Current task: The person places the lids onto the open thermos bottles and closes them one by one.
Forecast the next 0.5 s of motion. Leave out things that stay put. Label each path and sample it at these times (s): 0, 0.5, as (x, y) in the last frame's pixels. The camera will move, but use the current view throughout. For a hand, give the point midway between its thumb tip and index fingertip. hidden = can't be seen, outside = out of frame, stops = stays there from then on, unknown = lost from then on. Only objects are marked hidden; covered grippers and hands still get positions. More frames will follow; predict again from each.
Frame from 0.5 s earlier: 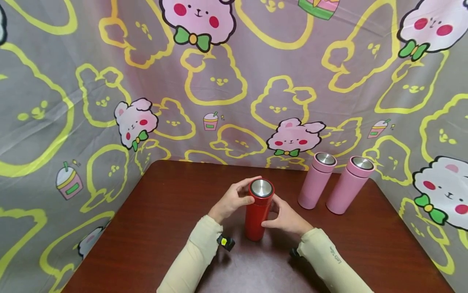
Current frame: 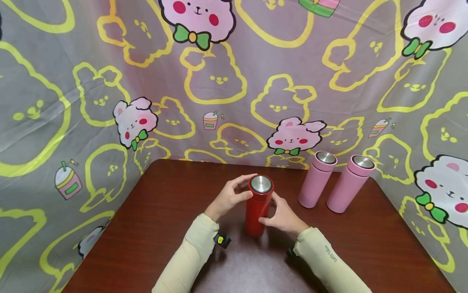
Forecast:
red thermos bottle: (257, 207) (265, 186)
left hand: (256, 184) (244, 197)
right hand: (257, 206) (265, 188)

